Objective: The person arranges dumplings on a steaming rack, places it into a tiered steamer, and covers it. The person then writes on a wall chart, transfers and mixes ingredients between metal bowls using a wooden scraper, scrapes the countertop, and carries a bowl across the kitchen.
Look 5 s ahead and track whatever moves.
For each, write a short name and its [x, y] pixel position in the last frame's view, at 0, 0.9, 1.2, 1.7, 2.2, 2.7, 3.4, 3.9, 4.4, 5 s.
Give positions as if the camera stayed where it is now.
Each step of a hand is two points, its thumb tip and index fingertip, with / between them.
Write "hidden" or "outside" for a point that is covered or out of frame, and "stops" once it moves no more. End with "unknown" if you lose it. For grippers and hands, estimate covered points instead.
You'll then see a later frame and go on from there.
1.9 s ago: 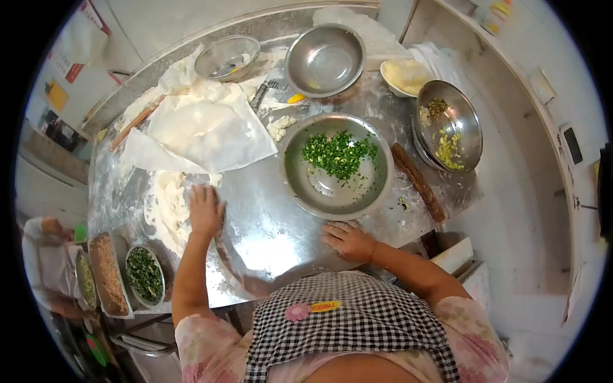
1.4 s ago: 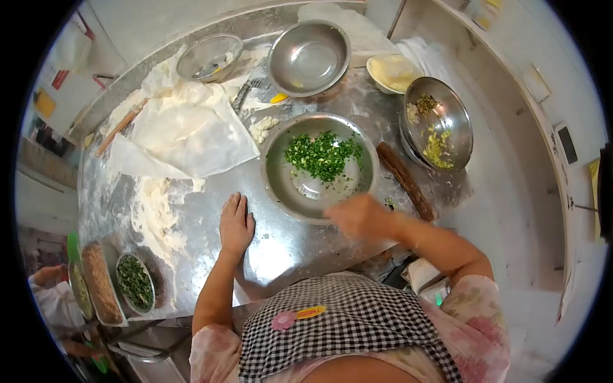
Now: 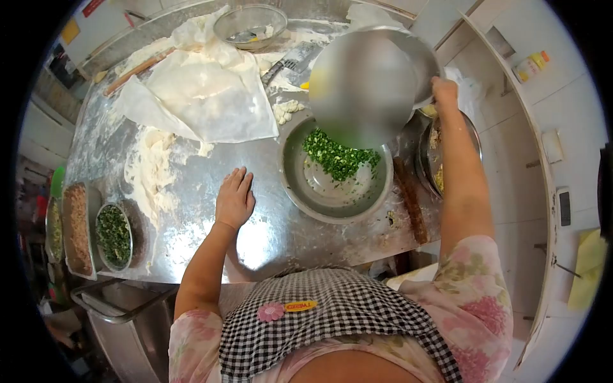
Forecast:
large empty steel bowl: [393, 73] [393, 94] [397, 149] [504, 217] [467, 238] [495, 227] [231, 248] stops
wide steel mixing bowl: hidden hidden hidden hidden hidden hidden hidden [70, 249] [90, 179] [250, 110]
brown bamboo scraping brush: [411, 203] [411, 203] [411, 203] [411, 203] [411, 203] [411, 203] [411, 203] [411, 203] [411, 203] [421, 224]
right hand: [434, 78]/[438, 82] [433, 125]/[429, 122] [436, 161]/[430, 156] [492, 248]/[490, 242] [465, 267]/[463, 265] [470, 234]/[470, 232] [284, 233]/[279, 226] [314, 257]/[310, 252] [423, 228]/[429, 218] [422, 238]/[431, 221]

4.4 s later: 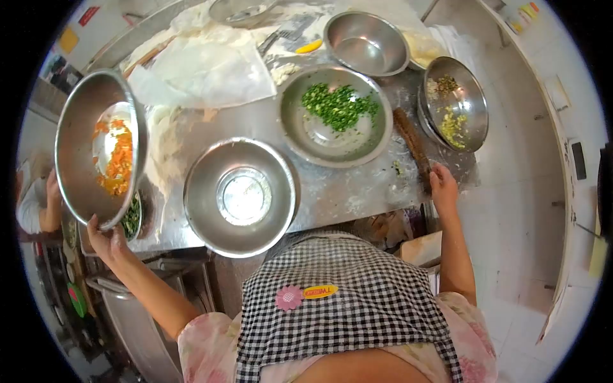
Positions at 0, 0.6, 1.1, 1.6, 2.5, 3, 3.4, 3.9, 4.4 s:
wide steel mixing bowl: [101, 149] [237, 54] [339, 17] [190, 69] [158, 114] [164, 105] [177, 97] [282, 26] [372, 27]
brown bamboo scraping brush: [414, 147] [430, 172] [437, 49] [395, 83] [357, 116] [387, 64] [388, 74] [377, 67] [348, 60]
smaller deep steel bowl: [367, 43] [367, 43] [367, 43] [367, 43] [367, 43] [364, 43] [368, 53] [413, 57] [413, 57]
steel bowl of chopped scallions: [335, 116] [335, 116] [335, 116] [335, 116] [297, 127] [303, 130] stops
left hand: [94, 216]/[95, 210] [169, 103]/[166, 96] [292, 40]/[285, 44] [141, 125]/[139, 121] [127, 181]/[125, 176] [132, 174]/[129, 169] [142, 167]/[137, 158] [220, 77]/[214, 77] [295, 42]/[293, 34]
right hand: [430, 174]/[435, 164] [430, 187]/[438, 169] [440, 79]/[442, 63] [393, 94]/[393, 97] [359, 129]/[360, 129] [384, 67]/[382, 71] [384, 79]/[383, 81] [393, 92]/[388, 68] [371, 73]/[357, 51]

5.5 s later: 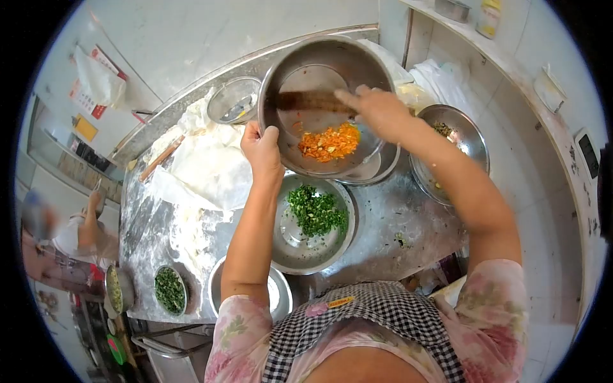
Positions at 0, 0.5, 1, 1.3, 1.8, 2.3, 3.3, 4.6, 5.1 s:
wide steel mixing bowl: [328, 106] [324, 104] [360, 106] [372, 104] [366, 101] [367, 103] [320, 74] [141, 330] [138, 308]
brown bamboo scraping brush: [335, 101] [348, 150] [385, 98] [375, 139] [397, 116] [346, 157] [410, 128] [362, 211] [364, 222]
left hand: [274, 128]/[268, 132] [275, 123]/[270, 128] [308, 115]/[298, 120] [325, 122]/[320, 124] [316, 111]/[309, 117] [315, 114]/[307, 121] [272, 97]/[268, 105] [155, 338]/[154, 340] [159, 315]/[161, 313]
right hand: [366, 115]/[343, 96] [370, 152]/[346, 145] [386, 112]/[371, 100] [395, 145]/[388, 141] [398, 146]/[404, 128] [356, 181]/[356, 155] [418, 149]/[420, 124] [369, 228]/[371, 202] [368, 242]/[374, 217]

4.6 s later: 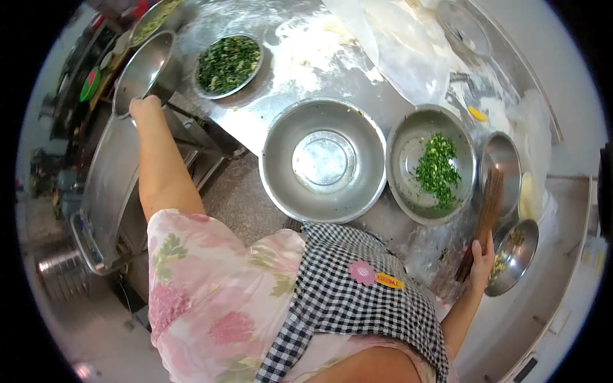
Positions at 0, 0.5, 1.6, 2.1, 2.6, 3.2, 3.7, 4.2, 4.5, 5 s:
large empty steel bowl: [323, 160] [323, 160] [174, 43] [184, 50] stops
wide steel mixing bowl: [146, 75] [172, 50] hidden hidden hidden hidden hidden hidden hidden hidden
brown bamboo scraping brush: [482, 224] [474, 231] [465, 243] [469, 256] [487, 297] [503, 300] [515, 280] [512, 281] [512, 277] [505, 297]
left hand: [152, 96]/[147, 97] [187, 75]/[189, 76] [159, 68]/[155, 65] [265, 16]/[262, 23] [504, 203]/[502, 202] [481, 255]/[479, 252] [514, 237]/[514, 228] [510, 237]/[513, 229] [500, 249]/[500, 241] [508, 237]/[510, 228]
right hand: [476, 240]/[487, 226] [466, 247]/[477, 235] [457, 258]/[469, 247] [455, 275]/[467, 265] [474, 309]/[484, 306] [497, 306]/[501, 303] [508, 292]/[515, 285] [506, 293]/[512, 286] [508, 288]/[515, 281] [502, 303]/[502, 301]

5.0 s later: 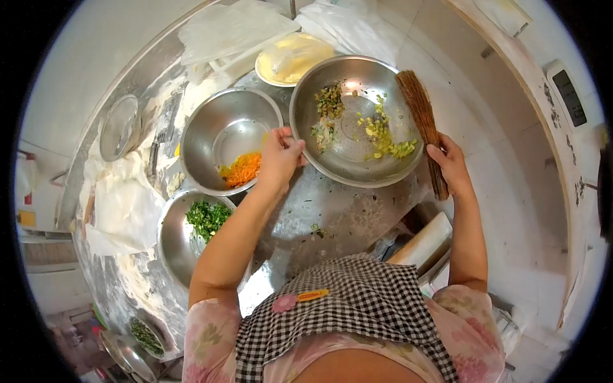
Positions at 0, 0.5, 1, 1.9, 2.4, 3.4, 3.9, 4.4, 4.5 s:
brown bamboo scraping brush: [423, 132] [411, 92] [410, 91] [387, 105] [287, 137] [233, 125] [240, 128] [251, 134] [267, 145]
perforated steel colander: [357, 121] [360, 117] [359, 117] [348, 112] [264, 110] [206, 96] [202, 99] [198, 95] [193, 96]
left hand: [304, 141]/[294, 132] [297, 116]/[288, 103] [292, 97]/[287, 93] [285, 83]/[284, 83] [189, 100]/[188, 97] [144, 122]/[144, 115] [148, 123]/[145, 128] [147, 126]/[145, 135] [145, 128]/[143, 137]
right hand: [429, 145]/[429, 136] [421, 114]/[423, 97] [422, 113]/[424, 93] [427, 139]/[419, 105] [335, 132]/[307, 119] [258, 120]/[251, 110] [264, 116]/[251, 121] [276, 121]/[256, 120] [286, 131]/[263, 132]

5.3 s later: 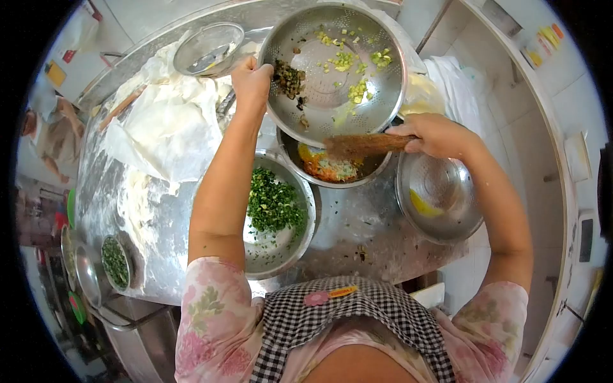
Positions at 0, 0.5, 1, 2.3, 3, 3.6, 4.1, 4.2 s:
brown bamboo scraping brush: [381, 144] [362, 127] [398, 137] [372, 178] [366, 147] [253, 291] [161, 193] [151, 215]
perforated steel colander: [331, 76] [339, 78] [331, 81] [167, 116] [114, 276] [98, 282] [101, 325] [106, 329]
left hand: [269, 69]/[262, 75] [275, 69]/[267, 76] [269, 74]/[262, 80] [117, 157]/[111, 163] [120, 329]/[118, 325] [110, 325]/[109, 321] [114, 361]/[116, 357] [118, 363]/[120, 360]
right hand: [411, 151]/[392, 135] [388, 135]/[373, 118] [423, 146]/[406, 130] [380, 167]/[363, 176] [369, 147]/[362, 157] [259, 313]/[263, 300] [153, 196]/[160, 195] [147, 221]/[151, 224]

